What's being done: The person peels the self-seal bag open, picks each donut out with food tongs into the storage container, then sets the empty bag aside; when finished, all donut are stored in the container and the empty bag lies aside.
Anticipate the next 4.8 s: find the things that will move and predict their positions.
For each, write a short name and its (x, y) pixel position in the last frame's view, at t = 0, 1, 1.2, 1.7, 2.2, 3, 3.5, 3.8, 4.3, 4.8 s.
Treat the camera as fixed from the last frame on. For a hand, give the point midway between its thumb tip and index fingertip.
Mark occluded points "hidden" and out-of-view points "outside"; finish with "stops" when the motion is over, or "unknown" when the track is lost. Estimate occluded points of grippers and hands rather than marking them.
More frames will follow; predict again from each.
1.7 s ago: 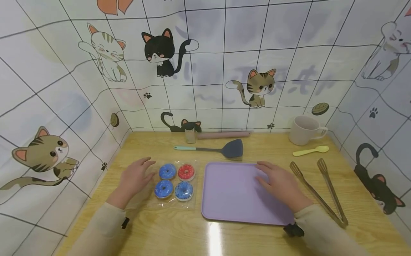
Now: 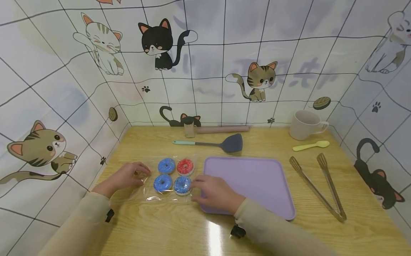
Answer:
right hand: (193, 195) (189, 200) (189, 200) (190, 199) (192, 198) (195, 194) (200, 194) (201, 195) (198, 182) (191, 180)

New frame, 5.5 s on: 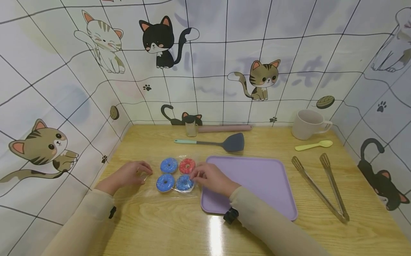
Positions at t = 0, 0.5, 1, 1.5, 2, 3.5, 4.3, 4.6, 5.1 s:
right hand: (195, 180) (200, 178) (206, 179) (209, 182) (208, 179) (202, 170) (206, 172) stops

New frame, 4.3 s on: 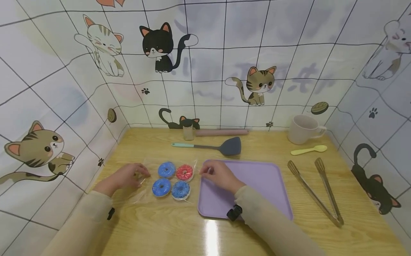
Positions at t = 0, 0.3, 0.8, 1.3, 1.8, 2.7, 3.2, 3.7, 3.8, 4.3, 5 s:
left hand: (148, 182) (148, 182) (148, 182) (148, 181) (148, 182) (149, 181) (149, 182) (152, 179) (154, 177) (163, 175) (165, 174)
right hand: (203, 175) (204, 176) (206, 177) (207, 177) (202, 170) (208, 171) (212, 171) (203, 184) stops

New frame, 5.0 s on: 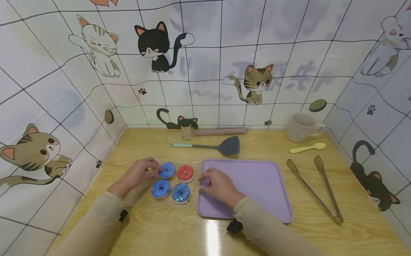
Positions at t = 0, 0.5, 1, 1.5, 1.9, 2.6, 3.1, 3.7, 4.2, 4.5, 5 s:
left hand: (163, 174) (164, 174) (162, 171) (165, 173) (165, 171) (161, 167) stops
right hand: (201, 187) (201, 187) (201, 187) (201, 187) (201, 187) (203, 187) (218, 184) (265, 171) (297, 174) (315, 178) (325, 182)

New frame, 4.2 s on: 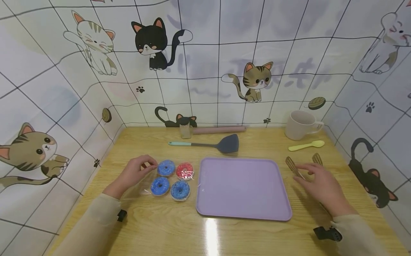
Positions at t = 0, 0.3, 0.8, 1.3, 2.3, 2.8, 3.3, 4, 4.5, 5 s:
metal food tongs: (318, 185) (318, 185) (318, 185) (317, 186) (295, 175) (264, 172) (240, 174) (221, 173) (215, 172) (211, 173)
right hand: (296, 172) (313, 176) (324, 180) (323, 183) (301, 176) (273, 175) (247, 176) (227, 175) (220, 172) (215, 174)

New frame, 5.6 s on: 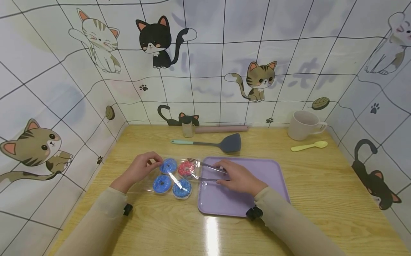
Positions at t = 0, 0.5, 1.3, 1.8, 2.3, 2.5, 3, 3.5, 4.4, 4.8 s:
red sprinkled donut: (186, 169) (191, 169) (230, 168) (256, 165) (264, 168) stops
metal food tongs: (213, 173) (217, 173) (258, 176) (286, 175) (296, 179) (297, 180) (289, 177) (266, 178) (230, 175) (223, 175)
right hand: (218, 174) (223, 176) (265, 179) (292, 178) (301, 182) (302, 183) (295, 180) (273, 183) (235, 177) (228, 178)

